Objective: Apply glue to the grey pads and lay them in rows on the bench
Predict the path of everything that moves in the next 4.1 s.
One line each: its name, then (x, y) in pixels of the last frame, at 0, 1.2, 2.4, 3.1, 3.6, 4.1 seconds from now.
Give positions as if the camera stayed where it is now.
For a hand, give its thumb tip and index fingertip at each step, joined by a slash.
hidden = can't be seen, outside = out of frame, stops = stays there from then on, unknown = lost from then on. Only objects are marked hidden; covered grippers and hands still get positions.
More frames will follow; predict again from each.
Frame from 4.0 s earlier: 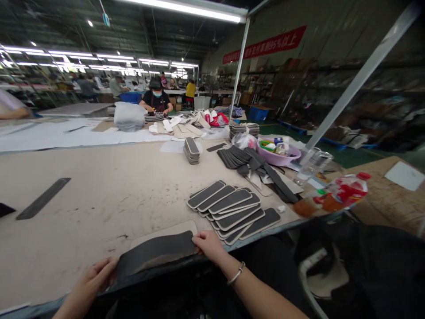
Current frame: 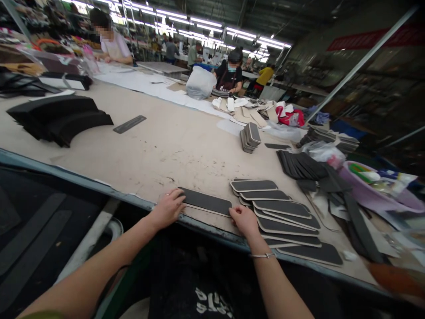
dark grey pad with beige backing: (206, 202) (202, 201) (205, 199) (197, 201) (203, 202) (203, 198)
left hand: (186, 205)/(188, 198) (179, 204)/(180, 201) (178, 203)/(180, 201) (212, 216)/(213, 200) (189, 208)/(190, 190) (188, 197)/(185, 192)
right hand: (231, 209)/(231, 216) (232, 209)/(231, 214) (185, 212)/(193, 192) (214, 215)/(220, 199) (214, 215)/(220, 199) (222, 209)/(231, 193)

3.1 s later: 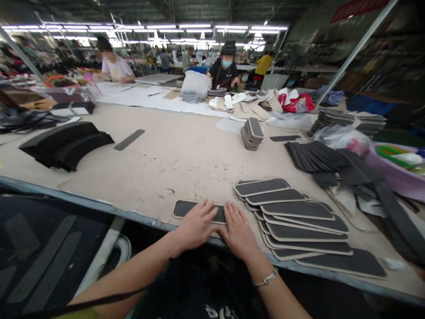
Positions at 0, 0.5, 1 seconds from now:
left hand: (215, 228)/(216, 209) (192, 220)/(192, 201) (189, 210)/(186, 203)
right hand: (219, 225)/(224, 207) (220, 226)/(225, 206) (228, 218)/(236, 199)

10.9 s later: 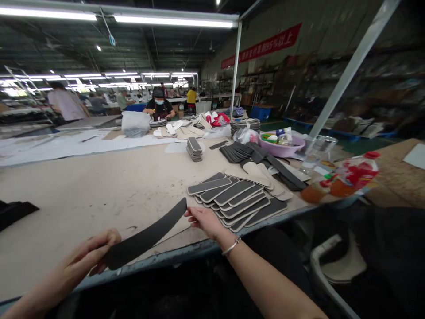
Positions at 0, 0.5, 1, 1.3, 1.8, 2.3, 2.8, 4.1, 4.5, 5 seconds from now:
dark grey pad with beige backing: (147, 237) (159, 236) (162, 232) (163, 233) (166, 234) (165, 232) (165, 231) (166, 230) (168, 231) (163, 231)
right hand: (188, 207)/(185, 216) (196, 220)/(196, 225) (196, 219)/(195, 224) (196, 220)/(196, 226) stops

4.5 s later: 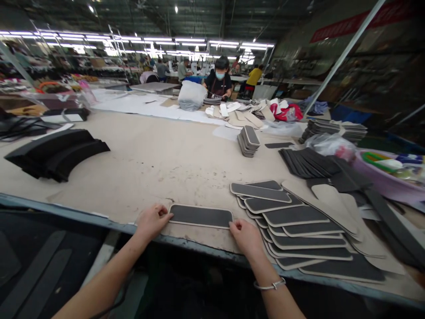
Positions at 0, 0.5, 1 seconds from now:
left hand: (170, 214)/(166, 216) (171, 213)/(165, 215) (184, 226)/(186, 208)

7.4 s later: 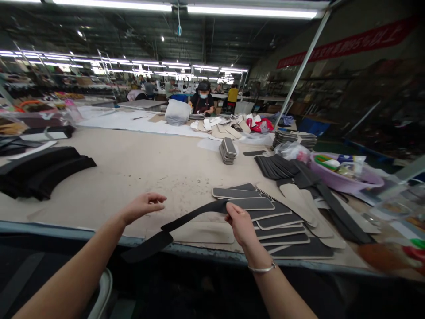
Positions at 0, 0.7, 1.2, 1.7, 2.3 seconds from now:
dark grey pad: (196, 213) (222, 191) (230, 235) (238, 224) (201, 222)
dark grey pad: (147, 247) (112, 228) (130, 211) (131, 207) (135, 205)
left hand: (165, 208)/(167, 202) (117, 235)/(116, 236) (142, 215)/(152, 209) (149, 208)/(150, 209) (172, 224)/(170, 222)
right hand: (226, 204)/(221, 208) (246, 194)/(243, 196) (261, 232)/(256, 229) (271, 231)/(264, 220) (236, 223)/(234, 217)

